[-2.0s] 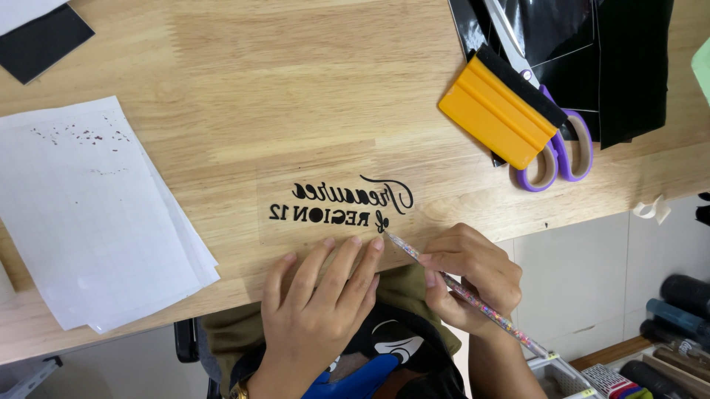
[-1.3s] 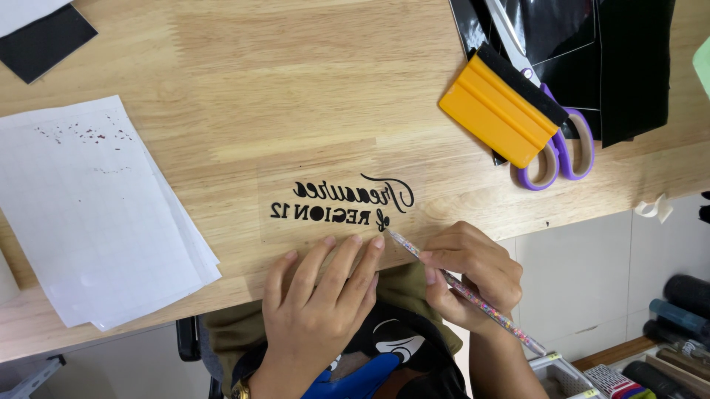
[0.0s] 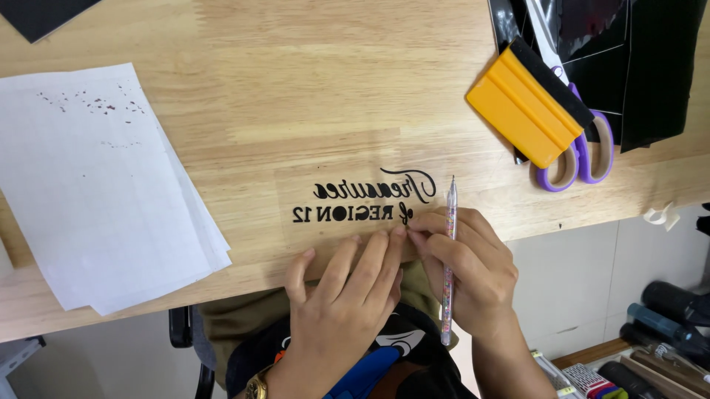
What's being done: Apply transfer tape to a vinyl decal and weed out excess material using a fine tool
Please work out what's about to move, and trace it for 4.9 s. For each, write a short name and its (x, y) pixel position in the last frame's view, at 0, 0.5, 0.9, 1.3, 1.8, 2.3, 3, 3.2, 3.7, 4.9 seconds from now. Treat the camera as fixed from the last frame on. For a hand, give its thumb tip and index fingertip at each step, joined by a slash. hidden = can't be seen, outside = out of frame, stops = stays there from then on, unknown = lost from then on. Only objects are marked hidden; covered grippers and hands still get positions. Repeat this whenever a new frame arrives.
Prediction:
clear film with black vinyl lettering: (363, 202) (363, 202) (363, 203) (365, 203) (364, 214) (367, 221) (367, 221) (361, 210) (358, 194) (356, 193)
colorful speckled weeding pen: (449, 262) (444, 263) (452, 262) (530, 260) (555, 301) outside (559, 369) (485, 315) (460, 303) (445, 299)
left hand: (395, 264)/(397, 230) (396, 261)/(398, 226) (394, 261)/(397, 225) (397, 271)/(396, 238) (366, 251)/(376, 263) outside/(456, 390) (396, 327)/(384, 290) (408, 321)/(385, 263) (405, 298)/(387, 246) (402, 290)/(387, 244)
right hand: (414, 240)/(428, 249) (422, 245)/(423, 253) (429, 241)/(430, 257) (471, 251)/(504, 255) (511, 299)/(534, 293) outside (587, 378)/(497, 332) (457, 285)/(448, 267) (427, 266)/(419, 263) (417, 267)/(415, 260)

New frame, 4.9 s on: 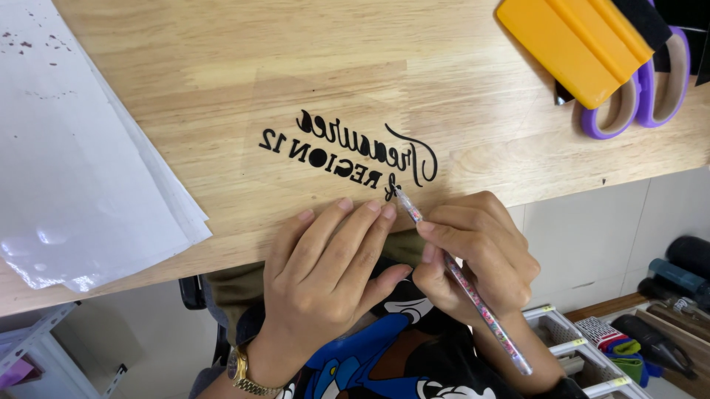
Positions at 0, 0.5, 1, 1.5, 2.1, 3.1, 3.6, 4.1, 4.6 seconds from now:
clear film with black vinyl lettering: (349, 151) (346, 150) (346, 150) (342, 148) (342, 149) (342, 155) (334, 161) (340, 162) (481, 337)
colorful speckled weeding pen: (459, 277) (449, 275) (469, 270) (469, 270) (471, 270) (467, 224) (433, 217) (482, 210) (625, 289)
left hand: (408, 265)/(391, 211) (407, 264)/(390, 207) (409, 263)/(389, 209) (413, 265)/(390, 204) (412, 265)/(389, 204) (407, 269)/(386, 213) (394, 272)/(377, 226) (390, 269)/(379, 229) (384, 392)/(359, 352)
right hand: (426, 240)/(424, 231) (419, 244)/(420, 232) (439, 236)/(432, 229) (434, 234)/(430, 224) (436, 232)/(429, 224) (417, 193)/(430, 197) (390, 200)/(375, 193) (443, 175)/(442, 188) (589, 308)/(595, 257)

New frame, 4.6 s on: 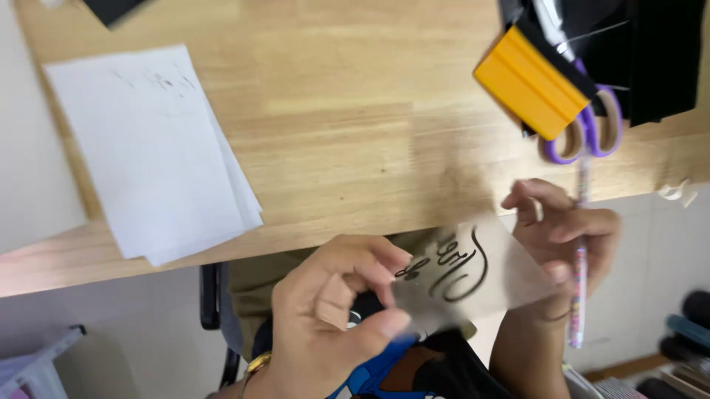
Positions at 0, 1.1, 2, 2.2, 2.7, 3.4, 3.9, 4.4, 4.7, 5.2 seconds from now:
clear film with black vinyl lettering: (472, 269) (485, 364) (336, 230) (385, 181) (379, 166) (371, 163) stops
colorful speckled weeding pen: (580, 253) (683, 388) (569, 253) (583, 262) (475, 272) (462, 267) (458, 266) (459, 267) (460, 266) (473, 258)
left hand: (403, 309)/(386, 281) outside/(379, 350) (399, 353)/(371, 306) (422, 261)/(398, 232) (414, 254)/(396, 223) (409, 251)/(400, 216) stops
right hand: (554, 266)/(560, 234) outside/(651, 386) (532, 231)/(534, 233) (618, 260)/(539, 214) (447, 244)/(447, 240) (434, 246)/(443, 244) (436, 246)/(442, 245) (437, 245)/(441, 244) (437, 242)/(440, 242) (456, 245)/(452, 235)

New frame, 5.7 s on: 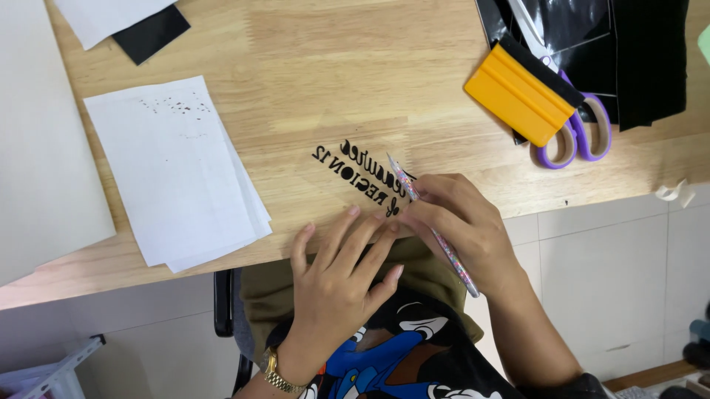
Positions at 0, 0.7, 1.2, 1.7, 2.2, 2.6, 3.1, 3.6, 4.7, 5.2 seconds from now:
colorful speckled weeding pen: (433, 226) (444, 220) (508, 240) (551, 253) (477, 268) (460, 256) (467, 262) (466, 262) (473, 260) (455, 261)
left hand: (398, 258)/(394, 225) (394, 258)/(390, 230) (409, 271)/(383, 225) (415, 262)/(389, 240) (407, 253)/(397, 224) (399, 244)/(397, 219) (395, 243)/(397, 219) stops
right hand: (405, 213)/(407, 207) (411, 200)/(419, 201) (551, 275)/(502, 238) (561, 267)/(539, 249) (448, 245)/(446, 244) (433, 239)/(433, 238) (433, 241)/(434, 240) (431, 239)/(432, 238) (438, 235)/(443, 232) (454, 277)/(446, 250)

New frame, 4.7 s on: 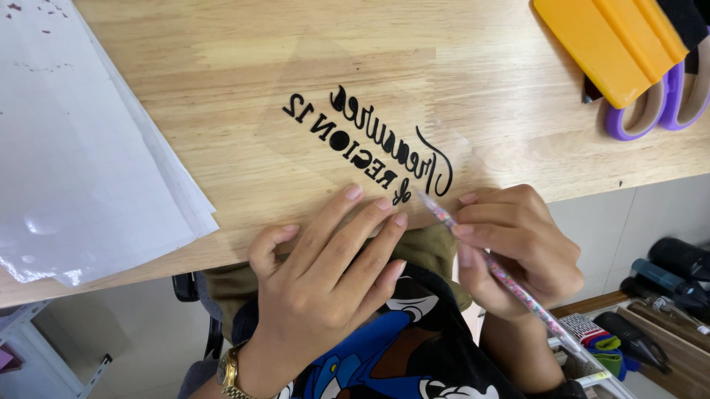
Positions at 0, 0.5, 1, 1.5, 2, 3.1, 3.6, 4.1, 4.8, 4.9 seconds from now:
clear film with black vinyl lettering: (368, 143) (368, 145) (363, 146) (356, 147) (403, 182) (398, 176) (398, 171) stops
colorful speckled weeding pen: (510, 284) (484, 281) (590, 252) (591, 251) (548, 317) (486, 309) (469, 291) (461, 288) stops
left hand: (398, 257)/(403, 217) (399, 259)/(403, 219) (394, 264)/(398, 224) (399, 272)/(378, 260) (437, 309)/(418, 281) (413, 268)/(406, 224) (410, 265)/(406, 221) stops
right hand: (462, 242)/(466, 234) (482, 307)/(469, 260) (636, 267)/(598, 231) (637, 254)/(598, 226) (551, 339)/(524, 276) (449, 274)/(458, 265) (431, 249)/(440, 252) (428, 253)/(437, 251) stops

